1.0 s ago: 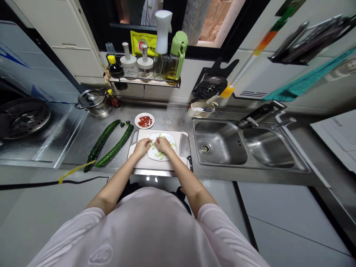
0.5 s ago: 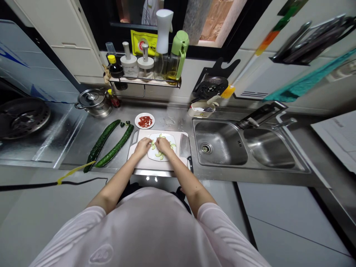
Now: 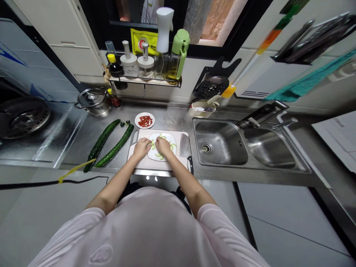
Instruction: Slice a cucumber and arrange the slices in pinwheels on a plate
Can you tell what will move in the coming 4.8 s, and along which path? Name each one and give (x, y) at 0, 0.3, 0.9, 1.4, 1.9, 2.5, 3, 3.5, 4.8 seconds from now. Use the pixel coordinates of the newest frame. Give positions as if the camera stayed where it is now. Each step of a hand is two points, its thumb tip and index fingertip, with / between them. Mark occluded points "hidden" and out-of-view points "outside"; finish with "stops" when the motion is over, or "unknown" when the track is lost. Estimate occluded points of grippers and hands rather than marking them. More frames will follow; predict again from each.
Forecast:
left hand: (151, 145)/(152, 143) (150, 145)/(150, 144) (149, 146)/(153, 144) (151, 147)/(155, 146) (151, 147)/(155, 146) (146, 143)/(150, 140) (139, 127)/(140, 125) (138, 121)/(140, 121) (140, 122)/(140, 122)
right hand: (157, 142)/(157, 142) (157, 144)/(157, 143) (159, 144)/(158, 143) (159, 144)/(159, 144) (160, 145)/(160, 143) (174, 153)/(172, 153) stops

